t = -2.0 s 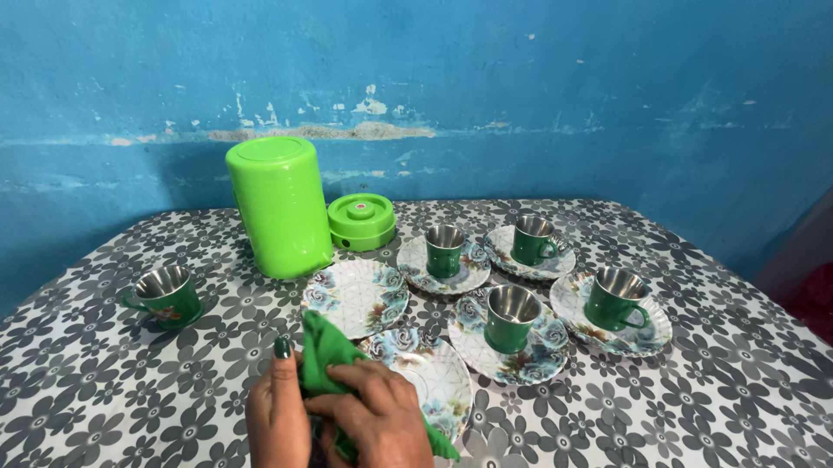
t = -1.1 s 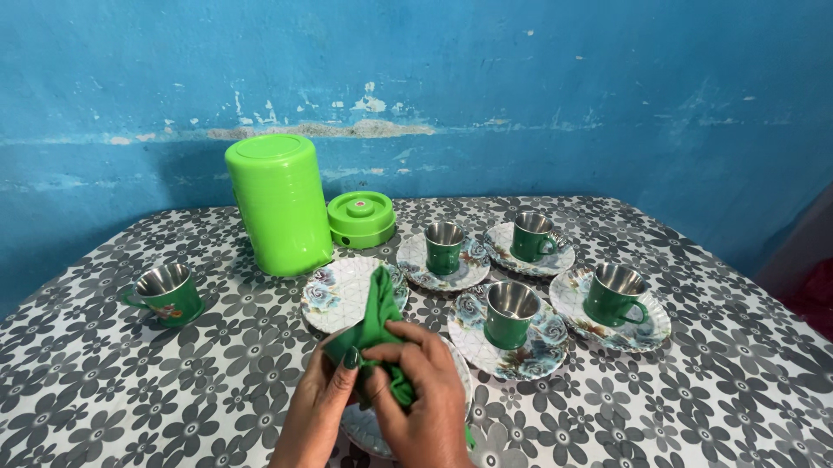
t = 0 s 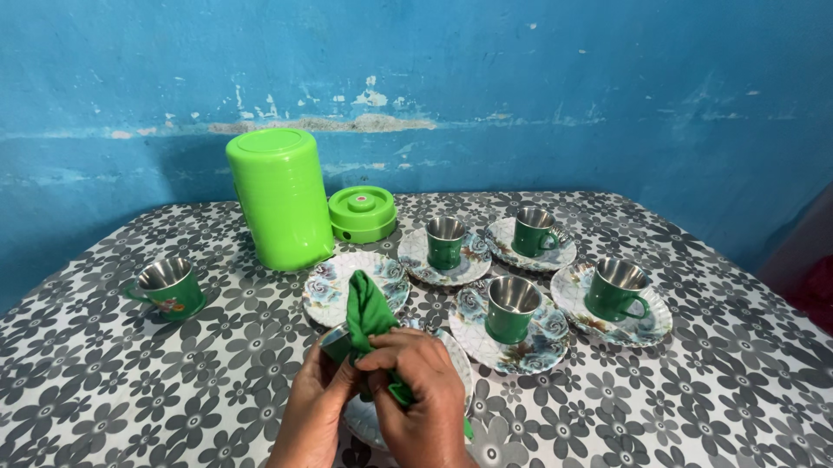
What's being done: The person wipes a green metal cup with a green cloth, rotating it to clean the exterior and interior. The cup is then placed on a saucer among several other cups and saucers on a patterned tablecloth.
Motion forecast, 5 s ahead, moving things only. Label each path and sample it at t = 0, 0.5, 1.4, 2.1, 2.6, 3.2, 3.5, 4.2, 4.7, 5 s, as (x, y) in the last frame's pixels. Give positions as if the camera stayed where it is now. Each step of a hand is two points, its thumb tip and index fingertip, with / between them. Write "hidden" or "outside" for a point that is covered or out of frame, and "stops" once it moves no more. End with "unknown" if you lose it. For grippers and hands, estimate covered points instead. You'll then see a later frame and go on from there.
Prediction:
green metal cup: (344, 348) (347, 349) (378, 361) (345, 351) (367, 358) (380, 368) (321, 334) (314, 332) (316, 333) (334, 336)
green cloth: (374, 325) (378, 323) (427, 352) (377, 329) (400, 322) (428, 358) (396, 333) (374, 352) (375, 356) (396, 357)
left hand: (355, 356)/(358, 332) (358, 361)/(359, 335) (363, 363)/(366, 336) (345, 360)/(348, 327) (370, 371)/(364, 331) (361, 376)/(365, 342) (295, 343)/(327, 326) (304, 335)/(329, 327) (309, 340)/(327, 328) (324, 345)/(338, 333)
right hand: (373, 368)/(373, 364) (379, 366)/(377, 364) (425, 329)/(424, 319) (389, 367)/(376, 359) (404, 346)/(400, 337) (428, 325)/(424, 312) (395, 346)/(405, 306) (366, 377)/(363, 350) (373, 379)/(367, 353) (391, 360)/(390, 335)

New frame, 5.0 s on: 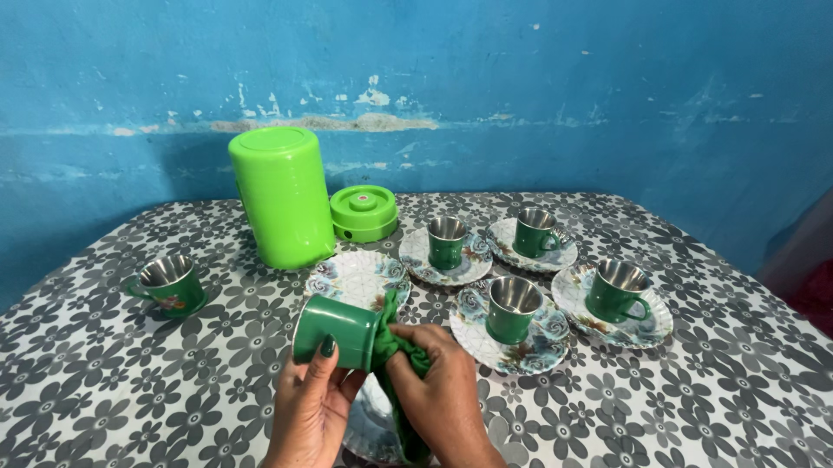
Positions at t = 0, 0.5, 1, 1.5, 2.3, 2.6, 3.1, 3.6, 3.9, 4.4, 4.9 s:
green cloth: (397, 355) (390, 368) (387, 356) (380, 352) (388, 364) (404, 373) (376, 363) (390, 346) (385, 348) (385, 344) (366, 358)
left hand: (326, 343)/(340, 330) (312, 340)/(339, 332) (313, 340)/(338, 331) (317, 341)/(343, 338) (320, 341)/(332, 325) (340, 346)/(335, 322) (308, 338)/(322, 324) (310, 340)/(338, 332) (314, 341)/(342, 338) (306, 342)/(336, 333) (298, 333)/(325, 326)
right hand: (393, 358)/(391, 333) (383, 364)/(391, 304) (377, 369)/(377, 342) (389, 373)/(378, 332) (381, 368)/(383, 347) (401, 344)/(402, 331) (378, 383)/(362, 357) (393, 364)/(386, 332) (379, 361)/(377, 331) (392, 369)/(379, 337) (381, 389)/(356, 360)

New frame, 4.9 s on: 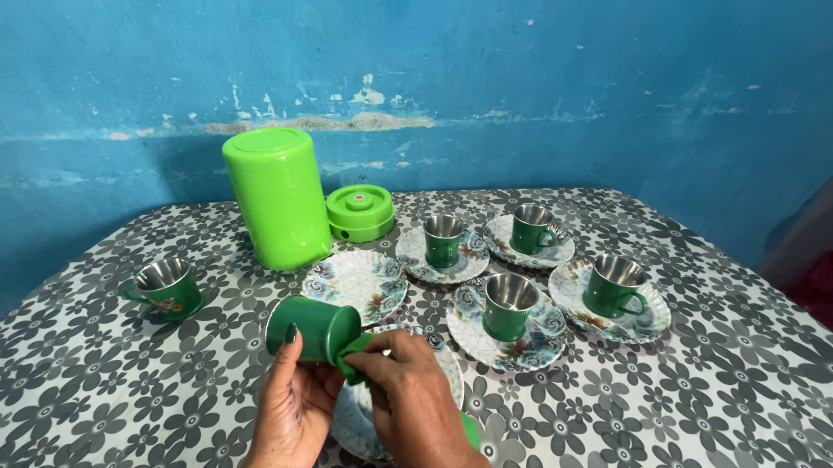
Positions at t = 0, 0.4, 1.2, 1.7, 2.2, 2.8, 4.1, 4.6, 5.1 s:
green metal cup: (312, 331) (312, 332) (313, 331) (316, 330) (322, 329) (320, 328) (325, 331) stops
green cloth: (358, 356) (361, 354) (359, 356) (358, 356) (378, 358) (369, 365) (395, 377) (381, 363) (384, 369)
left hand: (290, 334)/(318, 326) (290, 340)/(318, 332) (291, 337)/(321, 329) (292, 336)/(320, 330) (301, 335)/(329, 327) (300, 330)/(325, 320) (310, 338)/(333, 331) (310, 338)/(337, 333) (317, 340)/(339, 334)
right hand: (373, 387)/(348, 359) (385, 383)/(353, 355) (378, 384)/(351, 358) (376, 379)/(348, 356) (389, 375)/(366, 347) (376, 383)/(355, 352) (391, 345)/(383, 327) (366, 368)/(366, 341) (370, 364)/(369, 336)

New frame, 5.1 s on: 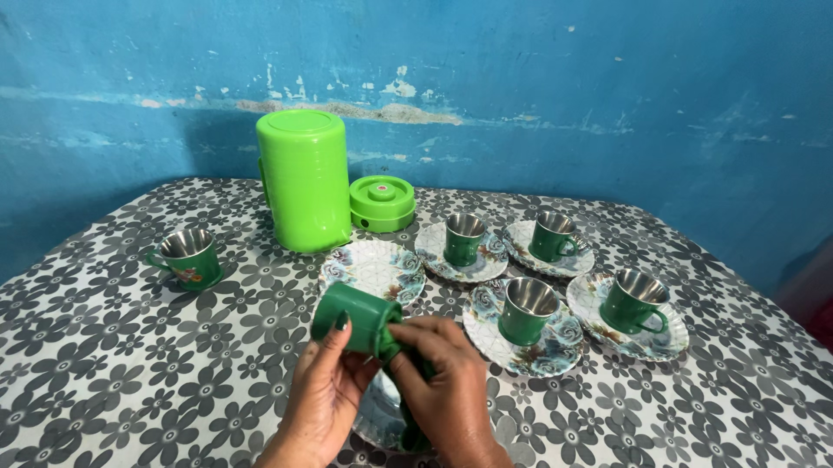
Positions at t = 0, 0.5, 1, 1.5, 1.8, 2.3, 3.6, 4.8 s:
green metal cup: (354, 319) (351, 318) (352, 319) (349, 319) (351, 319) (371, 338) (373, 357) (367, 352)
green cloth: (405, 360) (396, 351) (411, 379) (408, 387) (441, 374) (409, 338) (428, 401) (405, 374)
left hand: (340, 325)/(360, 322) (330, 320)/(360, 320) (339, 326)/(356, 320) (335, 324)/(353, 317) (377, 347)/(314, 288) (383, 375)/(376, 310) (358, 336)/(359, 309) (352, 327)/(350, 322)
right hand: (391, 354)/(393, 326) (389, 363)/(385, 335) (402, 356)/(401, 336) (399, 363)/(396, 346) (437, 325)/(436, 310) (401, 344)/(405, 324) (388, 371)/(388, 356) (367, 386)/(375, 364)

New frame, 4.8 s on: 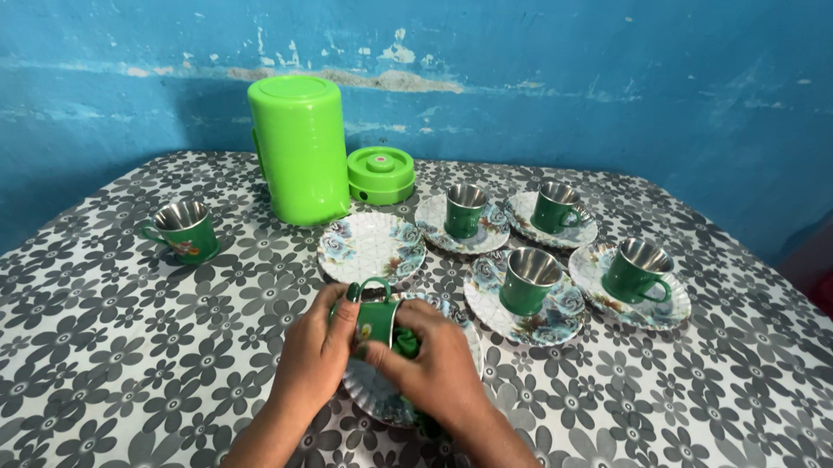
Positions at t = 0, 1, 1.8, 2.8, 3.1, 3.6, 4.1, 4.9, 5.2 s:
green metal cup: (368, 322) (406, 334) (381, 315) (388, 319) (361, 292) (387, 313) (391, 313) (383, 323) (390, 319)
green cloth: (407, 343) (463, 385) (470, 352) (424, 336) (454, 352) (431, 330) (447, 385) (503, 399) (443, 416)
left hand: (353, 298)/(351, 293) (403, 370)/(407, 302) (382, 353)/(370, 276) (382, 359)/(393, 296) (369, 325)/(352, 269) (382, 352)/(393, 291) (379, 341)/(402, 303) (375, 357)/(391, 295) (371, 343)/(404, 305)
right hand: (369, 355)/(377, 334) (428, 298)/(416, 311) (433, 309)/(430, 313) (408, 335)/(399, 317) (450, 301)/(423, 285) (407, 334)/(398, 318) (412, 324)/(402, 317) (413, 354)/(402, 343) (408, 341)/(404, 335)

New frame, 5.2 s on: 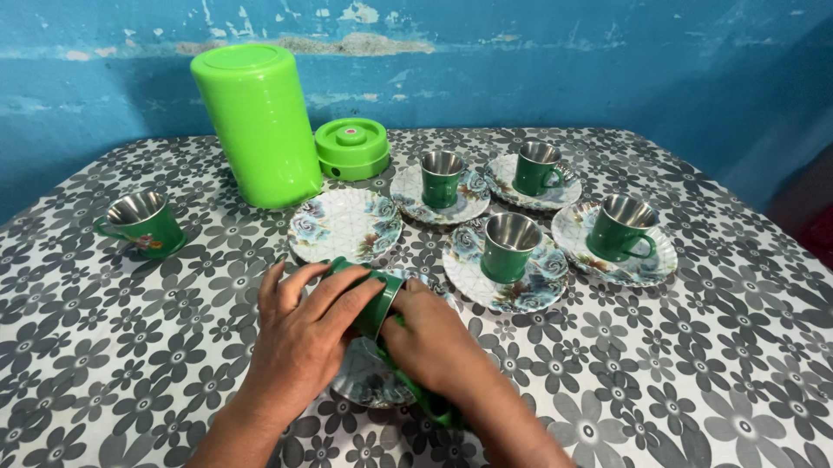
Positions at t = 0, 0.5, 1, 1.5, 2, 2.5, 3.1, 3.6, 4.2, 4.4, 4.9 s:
green metal cup: (364, 299) (332, 273) (355, 293) (359, 292) (335, 269) (308, 276) (310, 274) (313, 272) (385, 308) (386, 310) (392, 313)
green cloth: (426, 393) (470, 319) (413, 363) (421, 365) (445, 315) (358, 303) (375, 333) (433, 315) (464, 336) (461, 340) (470, 332)
left hand: (347, 325)/(376, 283) (343, 311)/(299, 247) (359, 331)/(356, 267) (346, 323)/(367, 276) (349, 298)/(311, 247) (284, 273)/(312, 271) (299, 279)/(305, 270) (302, 281)/(297, 264) (396, 341)/(361, 259) (394, 345)/(363, 263) (400, 347)/(365, 260)
right hand: (385, 319)/(381, 314) (456, 252)/(430, 236) (377, 303)/(369, 289) (383, 310)/(372, 304) (442, 253)/(429, 241) (350, 319)/(349, 282) (356, 313)/(352, 295) (443, 259)/(435, 242) (421, 296)/(419, 284) (419, 305)/(419, 291) (439, 298)/(433, 284)

